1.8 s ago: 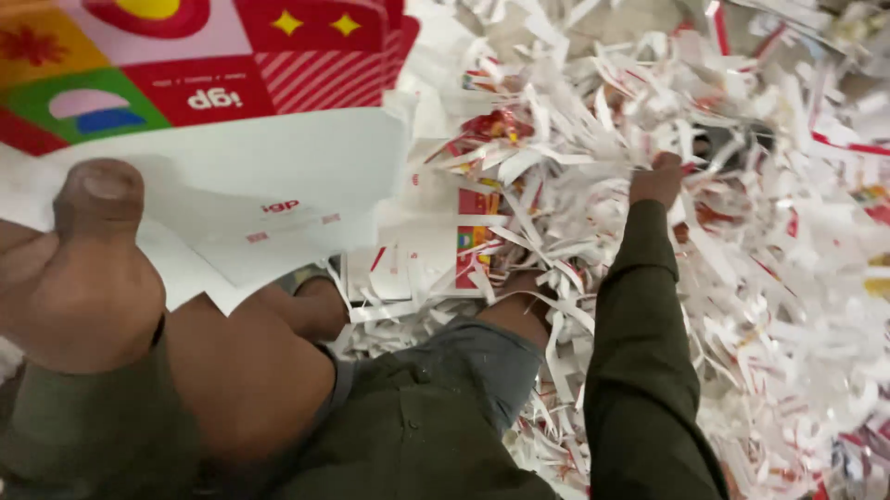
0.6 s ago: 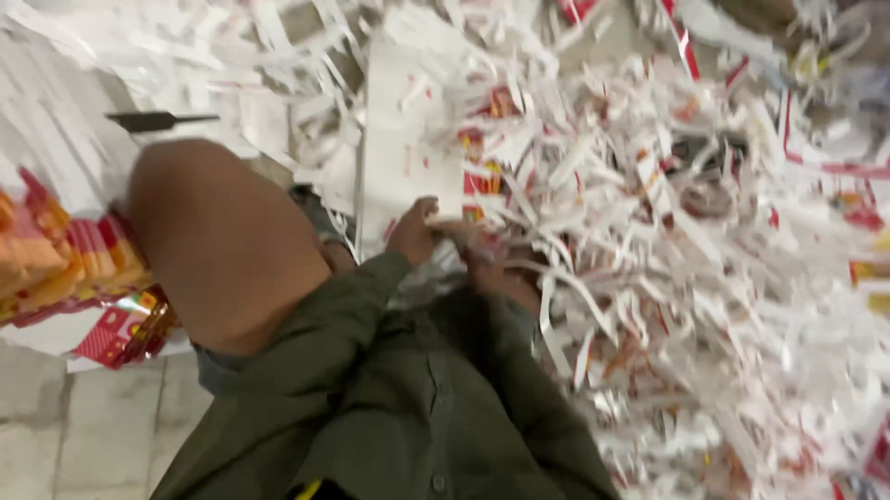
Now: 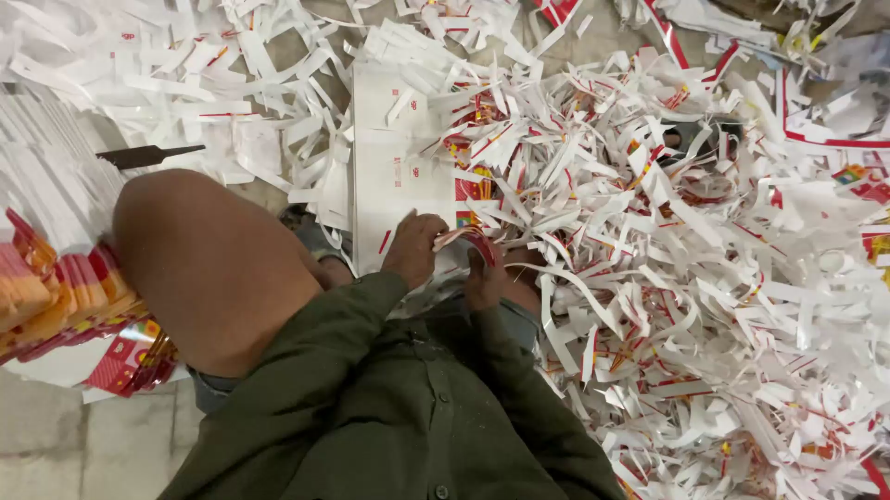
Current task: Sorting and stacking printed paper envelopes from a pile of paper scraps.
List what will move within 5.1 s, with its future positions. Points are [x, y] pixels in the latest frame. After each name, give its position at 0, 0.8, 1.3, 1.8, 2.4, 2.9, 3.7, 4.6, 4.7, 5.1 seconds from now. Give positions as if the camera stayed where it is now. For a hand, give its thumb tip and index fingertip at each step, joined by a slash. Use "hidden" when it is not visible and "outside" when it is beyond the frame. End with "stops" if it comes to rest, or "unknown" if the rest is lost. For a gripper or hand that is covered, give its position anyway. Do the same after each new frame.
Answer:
bundle of white envelopes with colourful band: [459, 240] [458, 243] [433, 230] [434, 230] [447, 221] [453, 208] [453, 229] [442, 204] [397, 217] outside
left hand: [433, 242]/[441, 226] [442, 232]/[440, 207] [404, 232]/[406, 220] [402, 233]/[405, 226] [412, 186]/[395, 153] [438, 211]/[430, 194] [421, 222]/[419, 213] [361, 258]/[351, 224] [287, 293]/[273, 263] outside
right hand: [469, 249]/[472, 239] [491, 247]/[492, 241] [474, 255]/[475, 240] [466, 263]/[473, 239] [464, 229]/[471, 222] [454, 231]/[462, 221] [464, 247]/[473, 239] [454, 261]/[468, 227] [462, 259]/[462, 224] [409, 224]/[407, 212]

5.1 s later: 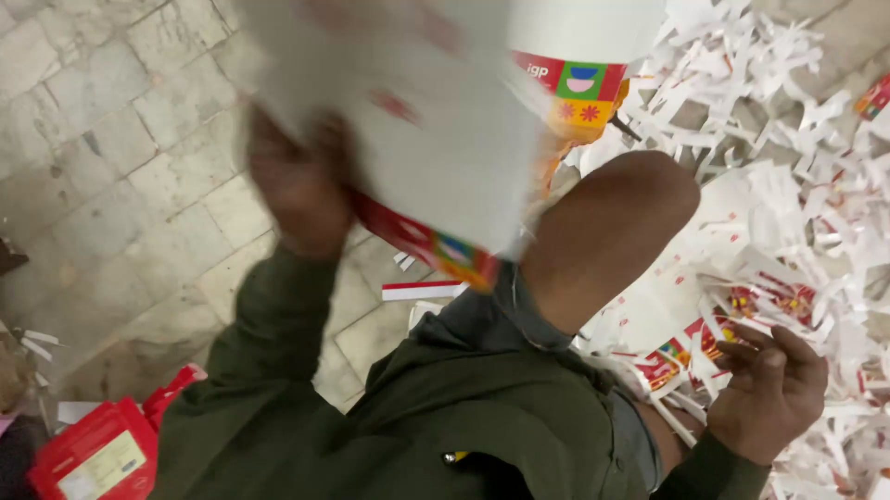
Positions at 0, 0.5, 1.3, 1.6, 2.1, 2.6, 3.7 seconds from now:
bundle of white envelopes with colourful band: [410, 125] [410, 153] [410, 153] [410, 153] hidden hidden hidden
left hand: [331, 135]/[321, 98] [372, 176]/[348, 172] [594, 288]/[602, 282] [782, 391]/[801, 391] outside outside outside
right hand: [775, 356]/[776, 345] [700, 317]/[706, 306] [637, 400]/[650, 395] [681, 394]/[698, 383] [701, 408]/[707, 410] [662, 375]/[673, 387] [622, 420]/[618, 422]

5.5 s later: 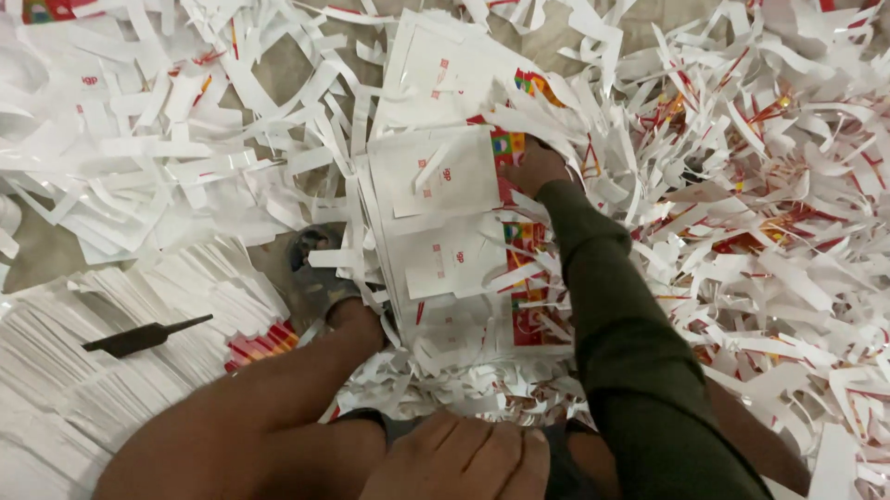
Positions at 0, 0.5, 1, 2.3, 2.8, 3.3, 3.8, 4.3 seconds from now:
bundle of white envelopes with colourful band: [466, 254] [466, 254] [466, 254] [475, 259] [480, 254] [481, 244] [458, 245] [467, 249]
right hand: [501, 170]/[525, 147] [427, 174]/[440, 125] [441, 201]/[449, 162] [524, 304]/[521, 286] [507, 301]/[526, 294] [516, 297]/[528, 287] [505, 285]/[524, 277] [511, 287]/[527, 274]

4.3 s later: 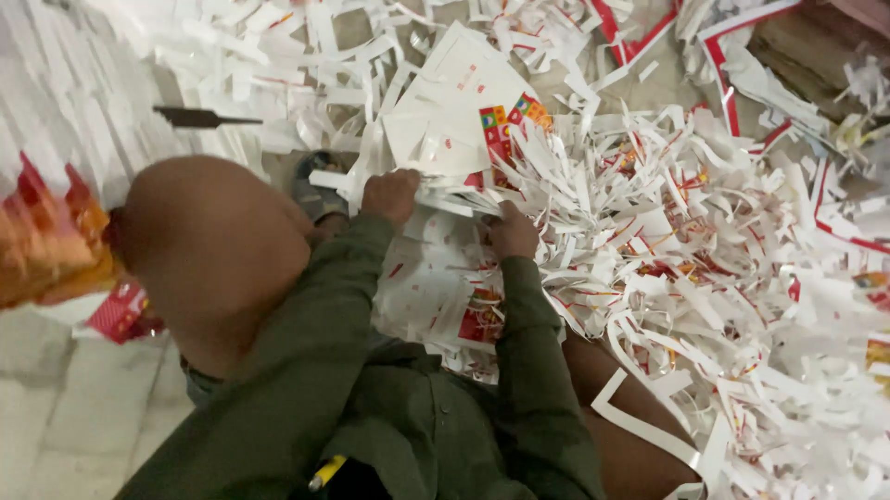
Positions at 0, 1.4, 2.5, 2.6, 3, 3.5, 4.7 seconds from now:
bundle of white envelopes with colourful band: [452, 201] [459, 201] [455, 192] [477, 205] [478, 155] [614, 194] [532, 205]
left hand: [409, 190]/[411, 179] [392, 179]/[369, 146] [417, 201]/[399, 161] [409, 198]/[404, 165] [412, 199]/[409, 163] [411, 194]/[410, 163] [507, 202]/[506, 170]
right hand: [485, 215]/[501, 210] [491, 222]/[505, 216] [478, 214]/[482, 211] [502, 218]/[508, 213] [481, 185]/[497, 178] [630, 216]/[645, 211] [517, 227]/[528, 231]

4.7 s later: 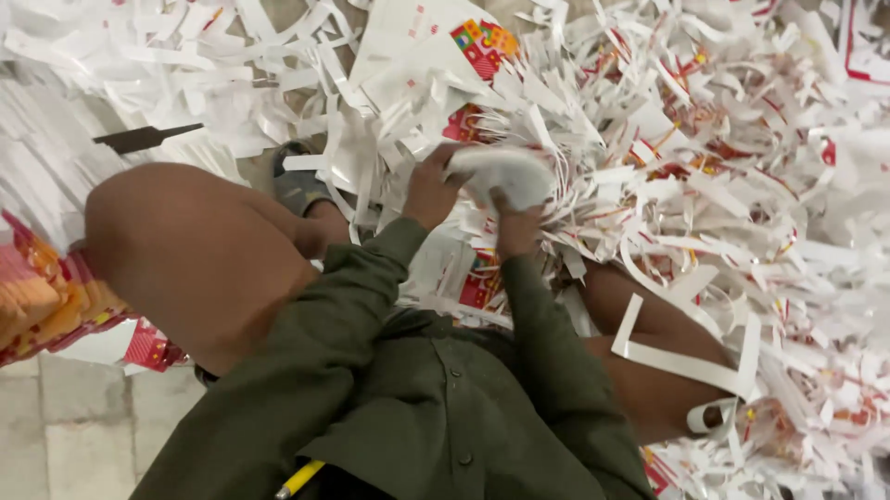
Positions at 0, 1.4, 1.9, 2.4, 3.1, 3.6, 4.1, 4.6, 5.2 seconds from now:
bundle of white envelopes with colourful band: [501, 174] [474, 199] [467, 192] [461, 203] [476, 207] [491, 187] [516, 153] [527, 162] [516, 174]
left hand: [470, 177]/[463, 145] [459, 219]/[451, 179] [450, 211]/[452, 187] [430, 233]/[424, 202] [457, 209]/[454, 184] [461, 186]/[457, 171] [487, 124]/[491, 113] [493, 177]/[472, 134] [417, 132]/[416, 132]
right hand: [492, 199]/[506, 200] [482, 218]/[501, 200] [470, 215]/[487, 202] [472, 227]/[486, 213] [477, 216]/[484, 208] [495, 206]/[509, 198] [544, 168]/[547, 153] [555, 175]/[558, 155] [545, 178]/[554, 152]

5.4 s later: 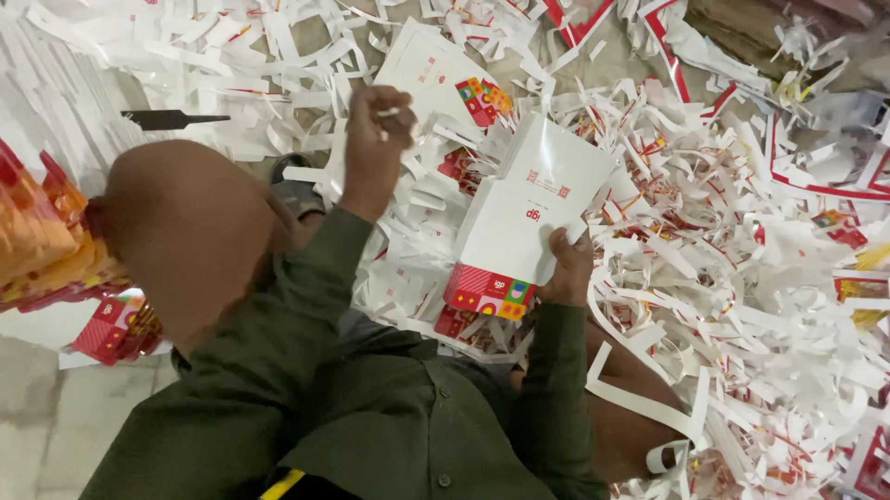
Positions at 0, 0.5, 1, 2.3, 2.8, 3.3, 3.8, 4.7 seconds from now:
bundle of white envelopes with colourful band: [531, 215] [507, 215] outside hidden hidden hidden hidden hidden
bundle of white envelopes with colourful band: [434, 164] [434, 164] [434, 164] [434, 164] [428, 165] [424, 168] [426, 167] [442, 207]
left hand: [410, 126]/[403, 106] [459, 208]/[448, 160] outside [392, 150]/[417, 121] [409, 35]/outside [413, 42]/[421, 20] [419, 97]/[425, 82] [412, 118]/[420, 104]
right hand: [560, 229]/[565, 206] [508, 213]/[549, 187] [498, 198]/[485, 190] [441, 235]/[449, 224] [433, 198]/[449, 159] [434, 194]/[449, 164] [436, 198]/[441, 179] [440, 239]/[436, 223]

